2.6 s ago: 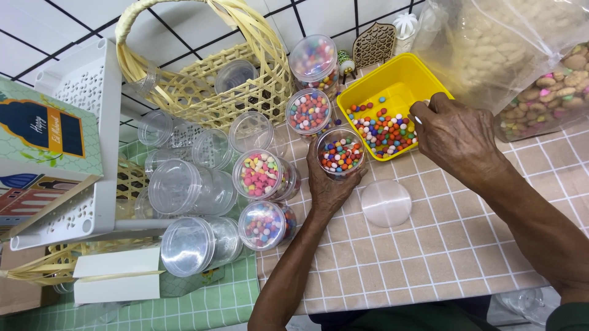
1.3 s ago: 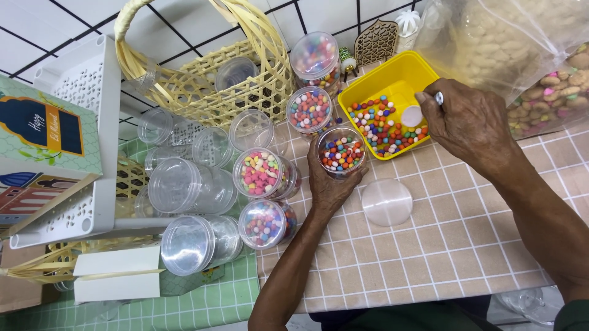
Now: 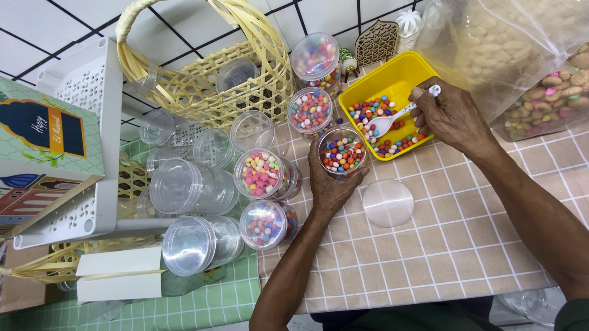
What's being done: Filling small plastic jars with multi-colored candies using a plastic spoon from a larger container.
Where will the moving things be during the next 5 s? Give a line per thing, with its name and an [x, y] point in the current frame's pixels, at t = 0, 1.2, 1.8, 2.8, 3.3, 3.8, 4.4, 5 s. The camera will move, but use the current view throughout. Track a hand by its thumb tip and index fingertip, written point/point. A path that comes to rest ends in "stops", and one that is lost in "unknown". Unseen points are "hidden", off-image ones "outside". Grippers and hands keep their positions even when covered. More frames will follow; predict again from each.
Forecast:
white plastic spoon: [401, 113] [409, 98] [391, 111] [406, 109] [400, 109] [400, 109] [400, 109] [403, 103]
right hand: [416, 90]/[412, 103] [441, 68]/[432, 84] [411, 113]/[404, 108] [424, 87]/[427, 90] [418, 84]/[419, 89] [421, 82]/[416, 92] [423, 81]/[417, 93] [435, 72]/[426, 87]

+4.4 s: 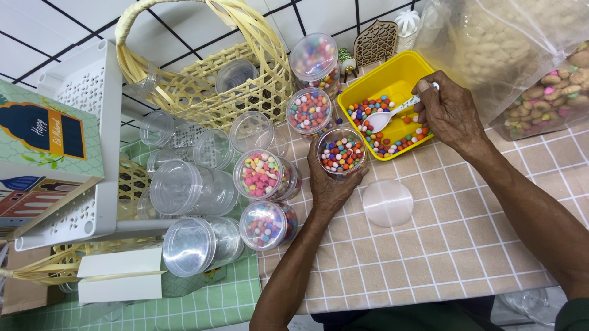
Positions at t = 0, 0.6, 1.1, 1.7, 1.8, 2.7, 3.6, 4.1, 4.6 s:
white plastic spoon: [399, 109] [402, 103] [416, 92] [403, 98] [402, 98] [409, 91] [400, 99] stops
right hand: [422, 81]/[416, 93] [433, 71]/[425, 86] [430, 80]/[434, 80] [429, 78]/[423, 86] [430, 75]/[423, 85] [433, 74]/[433, 79] [421, 85]/[421, 84] [423, 83]/[422, 85] [430, 78]/[429, 81]

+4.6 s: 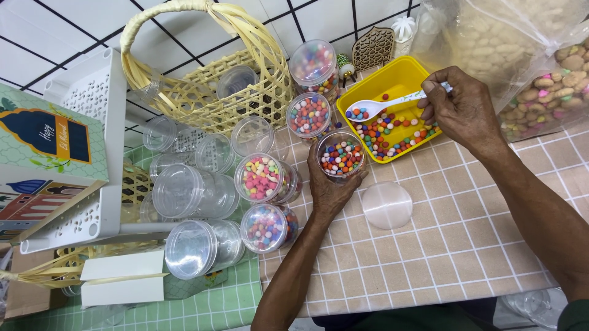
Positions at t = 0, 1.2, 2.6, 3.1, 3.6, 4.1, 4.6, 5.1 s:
white plastic spoon: [398, 101] [409, 98] [395, 109] [392, 113] [401, 114] [392, 123] [412, 94] [424, 85]
right hand: [425, 82]/[425, 86] [443, 85]/[436, 79] [425, 101]/[414, 98] [424, 107]/[413, 103] [432, 108]/[425, 109] [431, 127]/[424, 116] [447, 107]/[445, 100] [460, 99]/[450, 93]

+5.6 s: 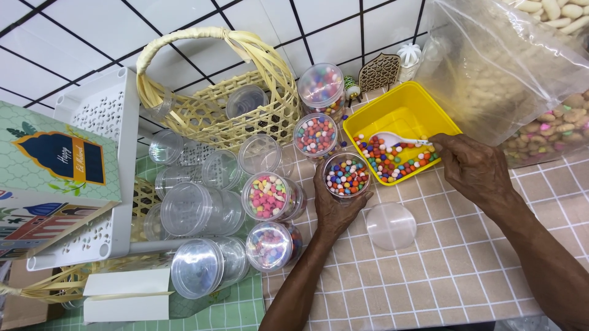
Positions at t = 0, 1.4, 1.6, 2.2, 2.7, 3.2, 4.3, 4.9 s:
white plastic spoon: [405, 141] [414, 134] [416, 128] [414, 134] [386, 144] [407, 149] [417, 146] [418, 141]
right hand: [445, 144]/[434, 139] [450, 140]/[449, 140] [449, 134]/[449, 130] [444, 138]/[444, 130] [416, 161]/[412, 152] [436, 147]/[434, 143] [452, 134]/[443, 136] [458, 129]/[448, 132]

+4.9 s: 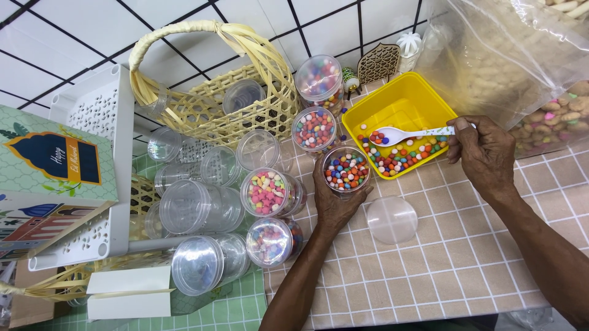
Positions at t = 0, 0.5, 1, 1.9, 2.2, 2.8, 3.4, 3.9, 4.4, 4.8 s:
white plastic spoon: [420, 133] [407, 144] [380, 163] [392, 156] [423, 123] [437, 130] [419, 144] stops
right hand: [460, 120]/[450, 124] [459, 137]/[445, 137] [424, 175]/[418, 167] [433, 165]/[426, 156] [446, 138]/[444, 134] [463, 127]/[463, 134] [449, 134]/[444, 139] [449, 132]/[443, 138] [452, 129]/[447, 133] [456, 124]/[447, 130]

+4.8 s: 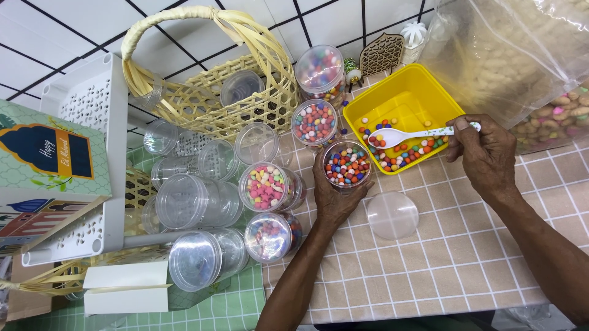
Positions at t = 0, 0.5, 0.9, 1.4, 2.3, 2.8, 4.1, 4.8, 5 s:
white plastic spoon: [421, 134] [421, 132] [423, 131] [426, 129] [423, 132] [409, 145] [411, 141] stops
right hand: [461, 119]/[452, 124] [461, 118]/[452, 123] [462, 117]/[454, 122] [465, 116]/[455, 121] [464, 120]/[455, 126] [454, 139]/[445, 139] [442, 135]/[433, 135] [449, 129]/[439, 134] [451, 128]/[440, 132]

